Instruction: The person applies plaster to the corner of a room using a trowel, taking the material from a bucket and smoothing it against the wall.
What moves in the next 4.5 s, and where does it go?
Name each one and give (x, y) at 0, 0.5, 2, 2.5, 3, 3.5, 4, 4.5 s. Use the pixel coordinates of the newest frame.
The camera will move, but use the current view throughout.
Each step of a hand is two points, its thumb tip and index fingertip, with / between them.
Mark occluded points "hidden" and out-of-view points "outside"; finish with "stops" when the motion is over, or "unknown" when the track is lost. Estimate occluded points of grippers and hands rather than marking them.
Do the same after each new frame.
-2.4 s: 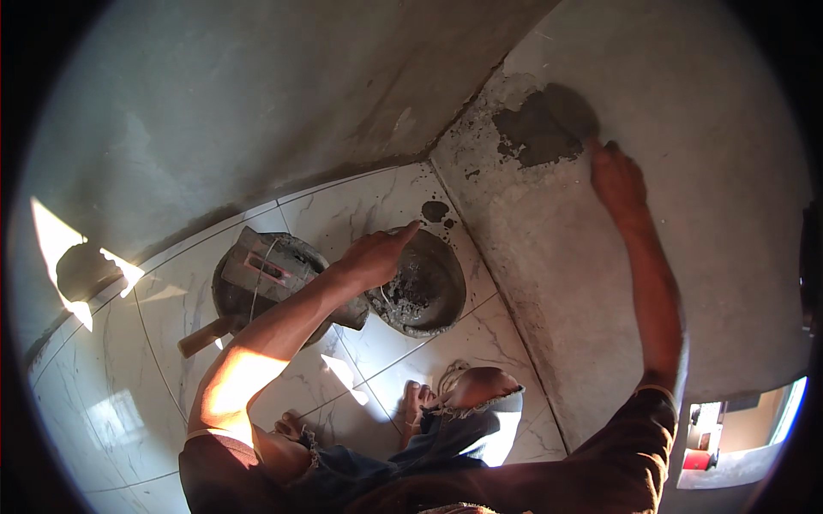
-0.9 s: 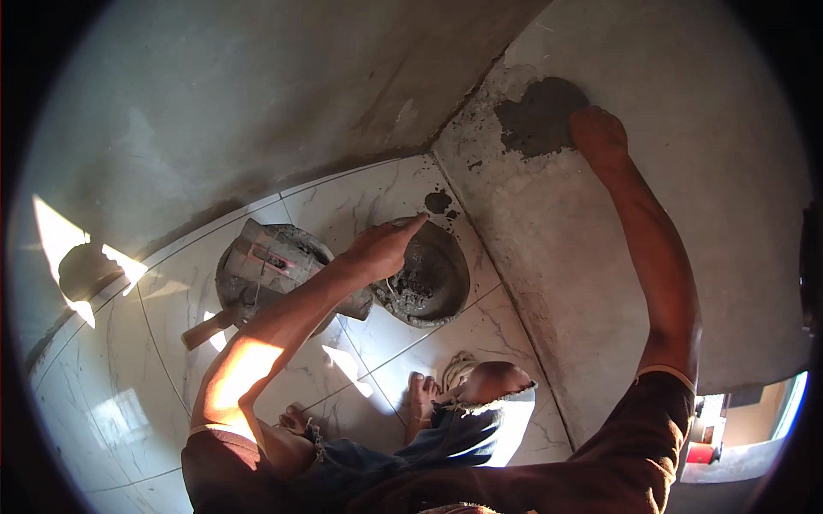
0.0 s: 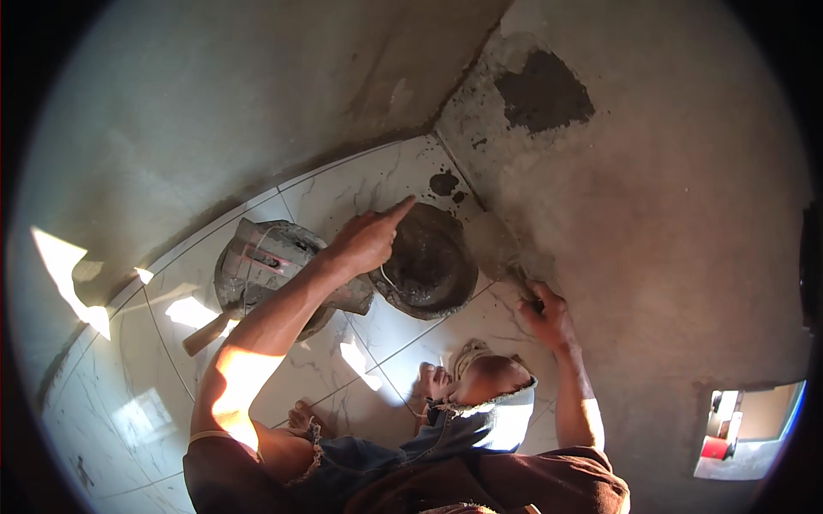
plastering trowel with rounded blade: (504, 261) (459, 246) (473, 205) (494, 167) (467, 253) (452, 276) (457, 275) (407, 213)
left hand: (386, 236)/(410, 197) (376, 233)/(401, 195) (366, 332)/(359, 314) (380, 421)/(372, 394) (374, 398)/(367, 368) (374, 426)/(365, 380) (365, 426)/(364, 384) (362, 398)/(362, 361)
right hand: (526, 301)/(530, 283) (492, 270)/(482, 252) (502, 244)/(502, 213) (511, 190)/(512, 178) (503, 287)/(499, 269) (487, 294)/(480, 281) (492, 311)/(490, 286) (462, 240)/(453, 209)

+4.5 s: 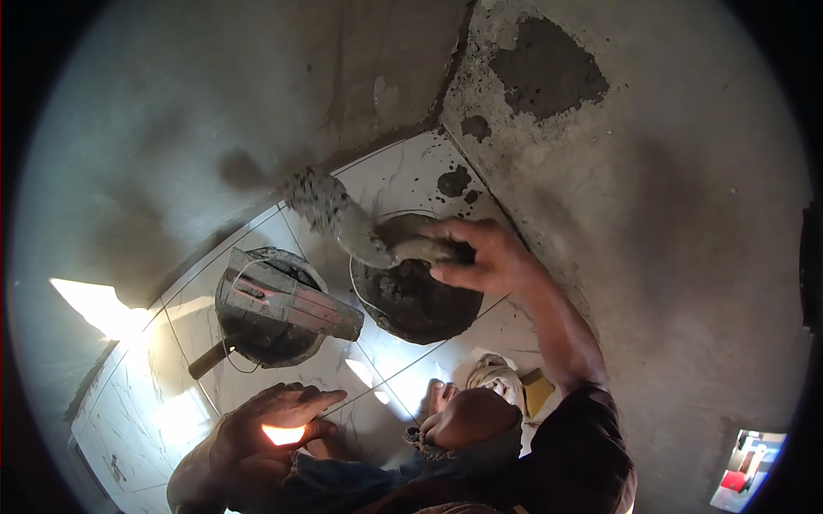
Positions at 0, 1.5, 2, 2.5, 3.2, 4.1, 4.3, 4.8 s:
plastering trowel with rounded blade: (373, 242) (449, 296) (435, 221) (482, 123) (458, 253) (467, 280) (458, 236) (401, 177)
left hand: (330, 435)/(336, 397) (323, 463)/(332, 433) (331, 452)/(342, 419) (328, 431)/(338, 394) (328, 457)/(341, 422) (339, 441)/(350, 403) (338, 440)/(347, 404) (330, 434)/(339, 398)
right hand: (440, 268)/(428, 231) (493, 328)/(483, 301) (494, 262)/(491, 225) (484, 149)/(482, 141) (505, 291)/(496, 275) (509, 322)/(508, 292) (499, 283)/(499, 249) (459, 192)/(446, 169)

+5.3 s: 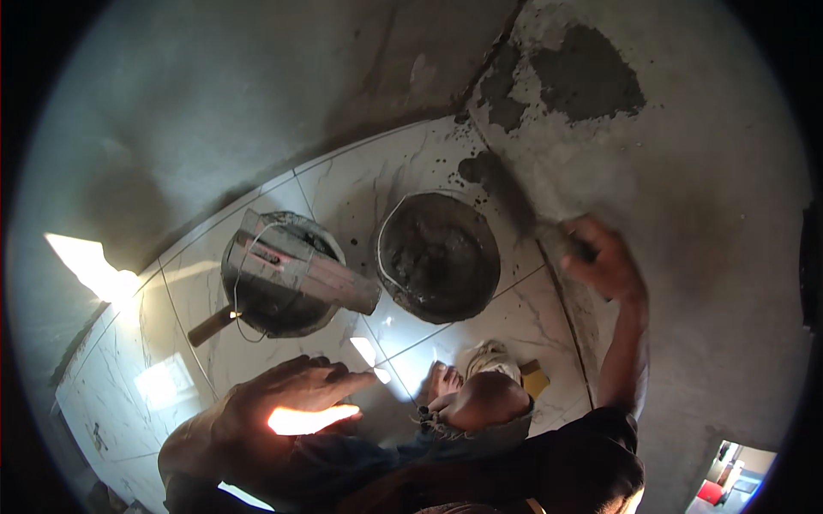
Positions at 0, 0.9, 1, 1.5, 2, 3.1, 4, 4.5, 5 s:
plastering trowel with rounded blade: (525, 215) (445, 287) (459, 282) (458, 207) (500, 99) (487, 92) (557, 88) (466, 233) (455, 277)
left hand: (339, 438)/(353, 404) (341, 449)/(355, 416) (339, 450)/(352, 416) (341, 440)/(354, 406) (337, 433)/(350, 399) (337, 445)/(346, 403) (345, 456)/(356, 408) (351, 435)/(361, 390) (349, 425)/(360, 382)
right hand: (563, 255)/(563, 226) (498, 314)/(486, 287) (500, 316)/(489, 288) (500, 255)/(499, 218) (512, 123)/(509, 114) (485, 128)/(498, 104) (583, 154)/(588, 127) (507, 271)/(504, 256) (496, 286)/(490, 273)

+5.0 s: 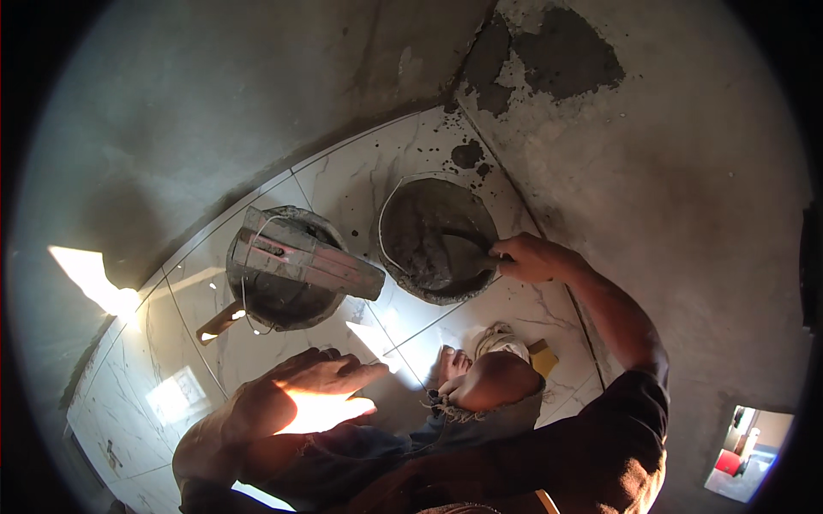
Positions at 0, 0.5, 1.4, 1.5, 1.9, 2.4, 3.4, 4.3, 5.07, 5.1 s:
plastering trowel with rounded blade: (468, 258) (484, 257) (572, 107) (560, 108) (501, 105) (568, 105) (460, 254) (493, 250) (372, 162) (379, 148)
left hand: (369, 401)/(379, 360) (374, 401)/(383, 361) (358, 402)/(375, 365) (368, 398)/(381, 362) (361, 420)/(373, 373) (365, 420)/(378, 377) (370, 410)/(385, 368) (375, 398)/(384, 361) (372, 393)/(381, 355) (373, 392)/(382, 355)
right hand: (508, 265)/(501, 254) (523, 301)/(526, 279) (593, 153)/(588, 144) (579, 165)/(577, 154) (510, 144)/(520, 131) (573, 144)/(575, 138) (494, 264)/(483, 248) (529, 298)/(532, 272) (455, 204)/(433, 168) (469, 180)/(449, 150)

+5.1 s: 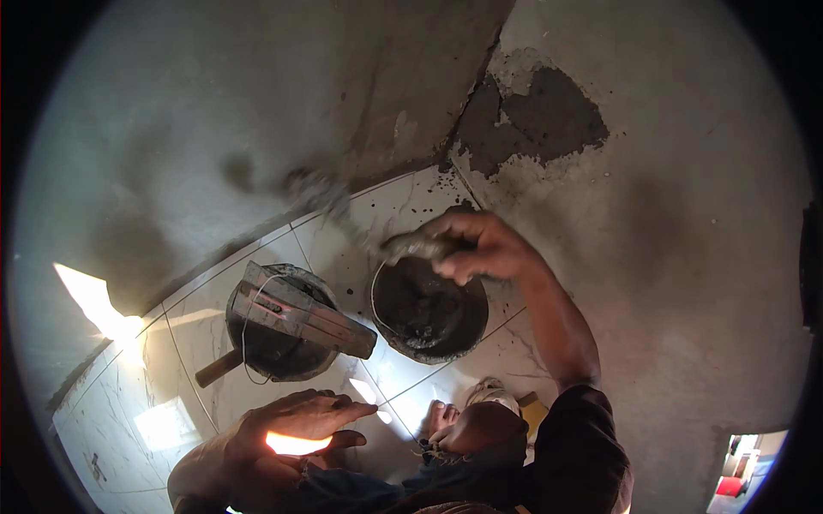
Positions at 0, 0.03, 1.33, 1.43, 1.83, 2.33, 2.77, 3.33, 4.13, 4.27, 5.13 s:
plastering trowel with rounded blade: (366, 234) (373, 219) (554, 179) (510, 156) (535, 88) (535, 123) (479, 151) (519, 133) (541, 144) (535, 138) (575, 140)
left hand: (363, 443)/(373, 409) (364, 442)/(374, 409) (353, 455)/(368, 421) (350, 456)/(363, 423) (350, 458)/(366, 424) (354, 456)/(372, 424) (344, 456)/(362, 423) (349, 457)/(371, 426) (368, 453)/(381, 416) (361, 455)/(374, 421) (350, 461)/(367, 428)
right hand: (442, 274)/(422, 240) (456, 251)/(438, 221) (535, 230)/(548, 204) (514, 213)/(523, 184) (540, 137)/(542, 113) (538, 165)/(545, 140) (503, 171)/(504, 157) (536, 169)/(529, 156) (531, 195)/(549, 174) (531, 193)/(550, 174) (571, 192)/(584, 172)

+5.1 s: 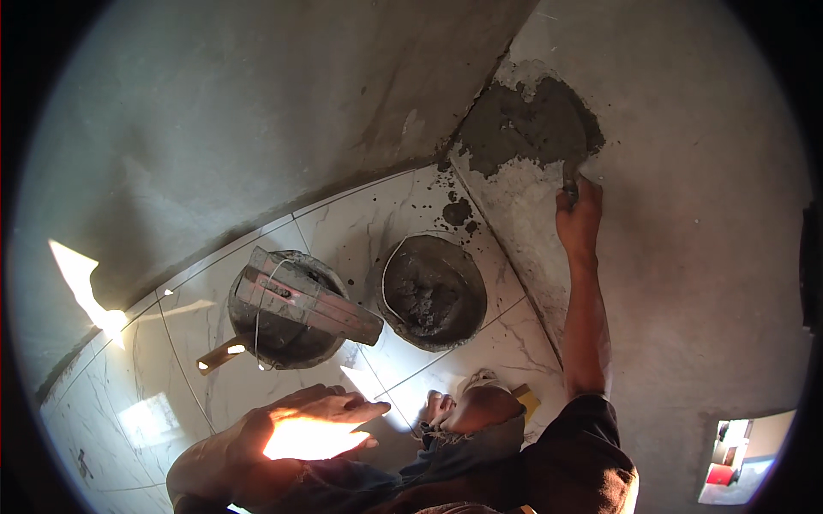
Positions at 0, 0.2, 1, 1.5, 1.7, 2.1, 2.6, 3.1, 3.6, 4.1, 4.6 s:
plastering trowel with rounded blade: (566, 144) (537, 141) (469, 285) (445, 313) (454, 308) (463, 292) (468, 210) (528, 140) (526, 152) (502, 156) (528, 103)
left hand: (360, 448)/(374, 413) (356, 452)/(370, 417) (370, 442)/(381, 405) (365, 443)/(382, 402) (363, 444)/(377, 406) (370, 437)/(381, 401) (371, 434)/(378, 400) (365, 442)/(377, 406) (364, 440)/(373, 404) (364, 445)/(380, 406) (366, 448)/(378, 411)
right hand: (560, 191)/(573, 174) (536, 188)/(550, 169) (507, 315)/(506, 295) (490, 315)/(482, 306) (500, 327)/(494, 316) (508, 326)/(507, 299) (533, 260)/(522, 238) (543, 199)/(549, 179) (514, 197)/(531, 183) (506, 201)/(517, 183) (537, 133)/(547, 118)

